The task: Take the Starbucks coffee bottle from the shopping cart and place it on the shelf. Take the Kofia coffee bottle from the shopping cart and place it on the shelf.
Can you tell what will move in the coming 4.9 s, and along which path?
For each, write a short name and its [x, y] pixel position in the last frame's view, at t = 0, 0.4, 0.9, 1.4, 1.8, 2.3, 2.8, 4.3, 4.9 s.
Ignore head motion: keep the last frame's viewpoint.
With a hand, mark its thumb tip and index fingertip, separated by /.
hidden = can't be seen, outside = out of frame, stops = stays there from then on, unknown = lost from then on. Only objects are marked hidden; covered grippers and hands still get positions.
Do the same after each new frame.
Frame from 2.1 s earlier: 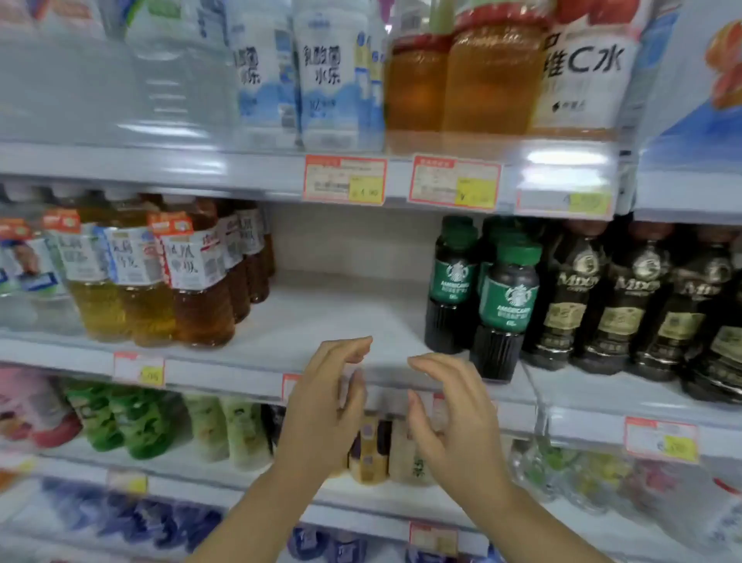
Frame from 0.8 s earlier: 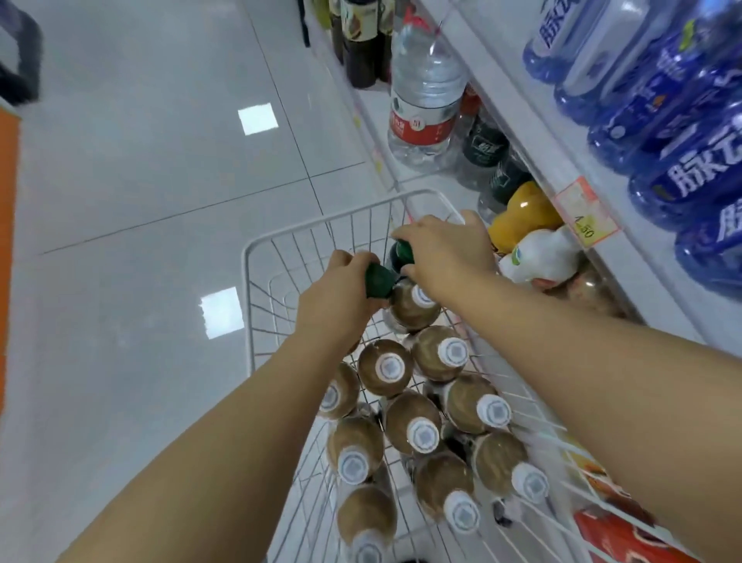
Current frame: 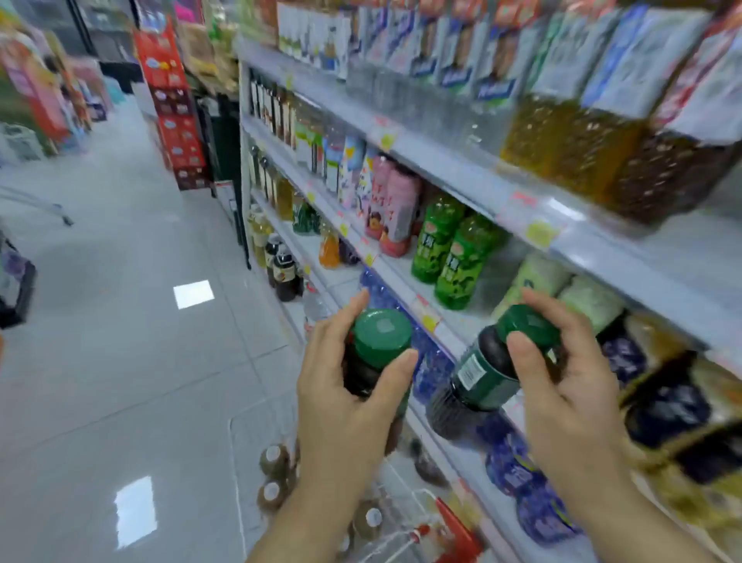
green-capped Starbucks coffee bottle: [378, 369] hidden hidden hidden hidden outside outside stops
white-capped Kofia latte bottle: hidden hidden hidden hidden hidden hidden hidden [295, 544] [490, 329]
white-capped Kofia latte bottle: hidden hidden hidden hidden hidden hidden hidden [339, 520] [583, 360]

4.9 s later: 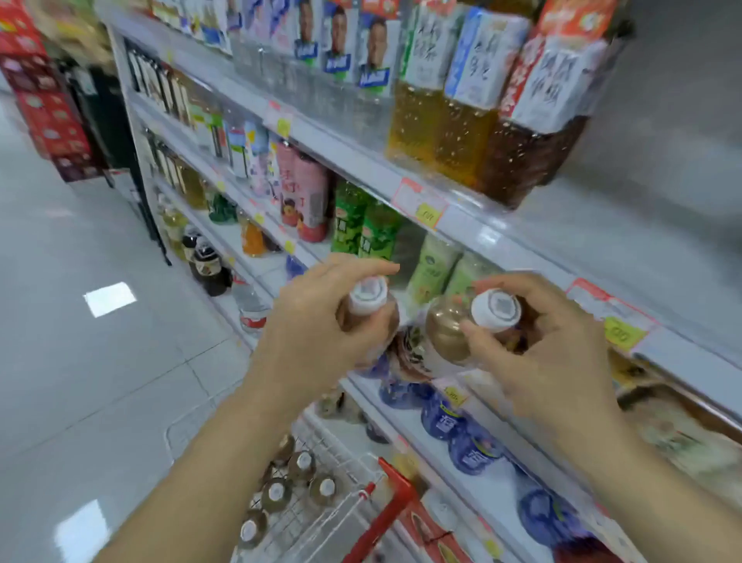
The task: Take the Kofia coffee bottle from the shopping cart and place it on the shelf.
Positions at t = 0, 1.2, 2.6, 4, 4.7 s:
white-capped Kofia latte bottle: [369, 319] [656, 173] [599, 161] [637, 147] [637, 147]
white-capped Kofia latte bottle: [446, 333] outside [665, 131] hidden hidden
white wire shopping cart with red handle: [278, 488] [278, 488] [278, 488] [278, 488] [272, 473]
left hand: [390, 303]/[395, 269] outside [613, 192]/[603, 120] [386, 300]/[405, 286] outside/[320, 560]
right hand: [461, 327]/[466, 299] [713, 198]/outside [631, 160]/[652, 153] [419, 332]/[410, 326] [389, 515]/[382, 497]

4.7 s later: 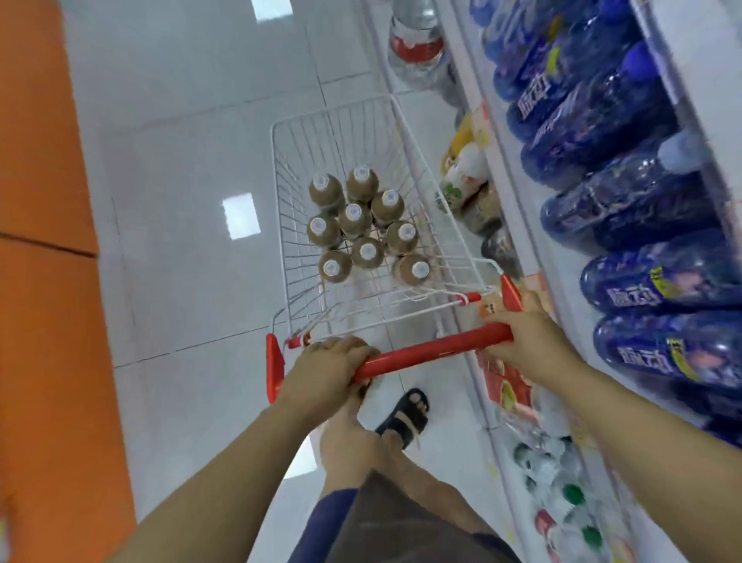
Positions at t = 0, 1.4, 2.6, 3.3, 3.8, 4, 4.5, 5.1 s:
white-capped Kofia latte bottle: [368, 253] [369, 177] hidden hidden hidden hidden hidden hidden
white-capped Kofia latte bottle: [413, 270] [421, 160] hidden hidden hidden hidden hidden hidden
white wire shopping cart with red handle: [365, 238] [361, 192] stops
left hand: [373, 373]/[385, 346] [377, 172]/[374, 156] unknown
right hand: [481, 353]/[482, 331] [426, 171]/[431, 152] unknown

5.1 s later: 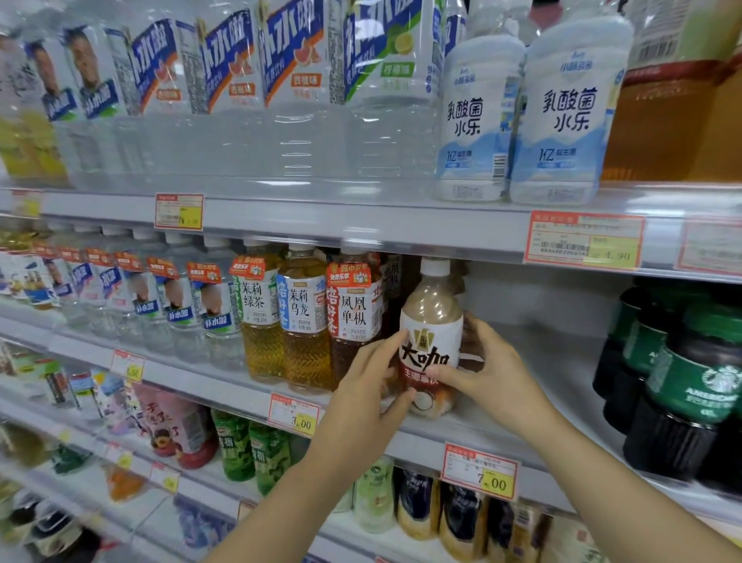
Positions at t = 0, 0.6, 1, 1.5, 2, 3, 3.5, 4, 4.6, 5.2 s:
white-capped Kofia latte bottle: outside outside outside outside outside outside [478, 462] [469, 438] [457, 402] [469, 383]
white-capped Kofia latte bottle: outside outside outside outside outside [560, 540] [580, 399] [516, 359] [504, 307] [488, 295]
left hand: [418, 389]/[415, 325] [418, 400]/[427, 343] outside outside outside [378, 471]/[373, 428] [456, 369]/[442, 343] [475, 348]/[458, 318] [468, 324]/[447, 292] [479, 317]/[462, 286]
right hand: [423, 370]/[444, 311] [438, 358]/[466, 301] outside/[237, 556] outside outside [574, 501]/[574, 466] [593, 337]/[612, 307] [497, 318]/[511, 288] [496, 338]/[513, 314] [478, 315]/[488, 299]

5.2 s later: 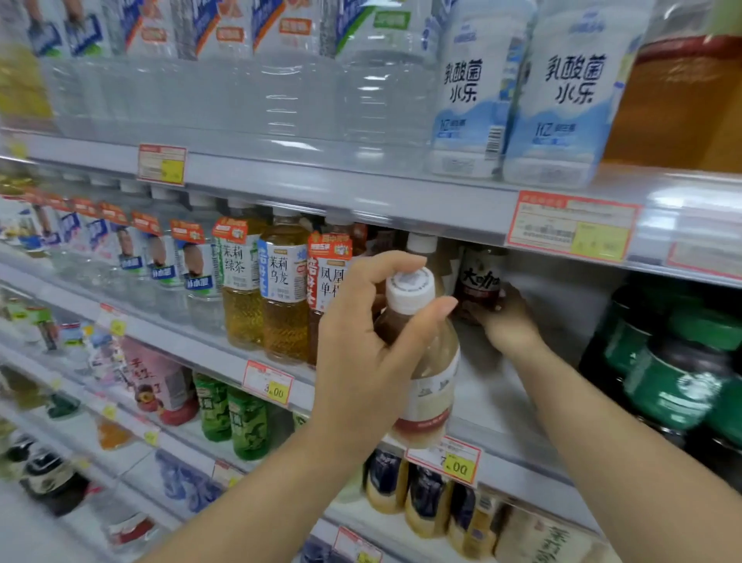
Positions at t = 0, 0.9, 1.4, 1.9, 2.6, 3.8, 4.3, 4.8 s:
white-capped Kofia latte bottle: [425, 258] [414, 316] [413, 314] [413, 315] [419, 299] stops
white-capped Kofia latte bottle: [422, 362] [487, 329] [487, 308] [479, 297] stops
white-capped Kofia latte bottle: outside outside outside outside outside outside outside [368, 407]
white-capped Kofia latte bottle: outside outside outside outside outside outside [177, 544] [528, 400]
left hand: [446, 296]/[429, 262] [421, 326]/[406, 266] [427, 354]/[380, 273] [424, 355]/[379, 275] [225, 498]/[239, 478] outside [105, 552]/[83, 508] [362, 356]/[333, 295]
right hand: [467, 301]/[479, 286] [472, 352]/[491, 318] [471, 335]/[505, 299] [469, 315]/[485, 290] [251, 493]/[239, 475] outside [181, 517]/[174, 470] [590, 338]/[651, 297]

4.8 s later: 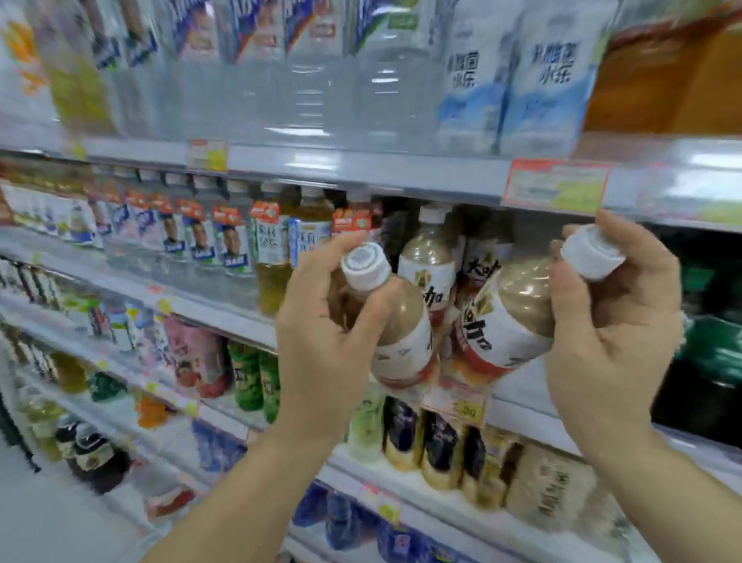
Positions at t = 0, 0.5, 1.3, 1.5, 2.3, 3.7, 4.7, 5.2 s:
white-capped Kofia latte bottle: [427, 267] [427, 267] [427, 267] [427, 267] hidden [423, 282] [424, 280] [396, 292]
white-capped Kofia latte bottle: [392, 319] [418, 279] [395, 271] [396, 269] [489, 268] [477, 291] [478, 292] [428, 321]
white-capped Kofia latte bottle: [516, 313] [507, 280] [492, 274] [483, 270] hidden hidden hidden hidden
left hand: [387, 281]/[364, 233] [407, 265]/[395, 222] [414, 256]/[405, 211] [414, 257]/[407, 212] [508, 248]/[502, 194] [438, 312]/[415, 250] [437, 317]/[401, 249] [244, 414]/[250, 394]
right hand: [564, 263]/[604, 222] [514, 241]/[542, 210] [481, 321]/[516, 276] [473, 312]/[502, 277] [452, 338]/[490, 265] [465, 330]/[497, 276] [458, 327]/[489, 262] [275, 415]/[267, 408]

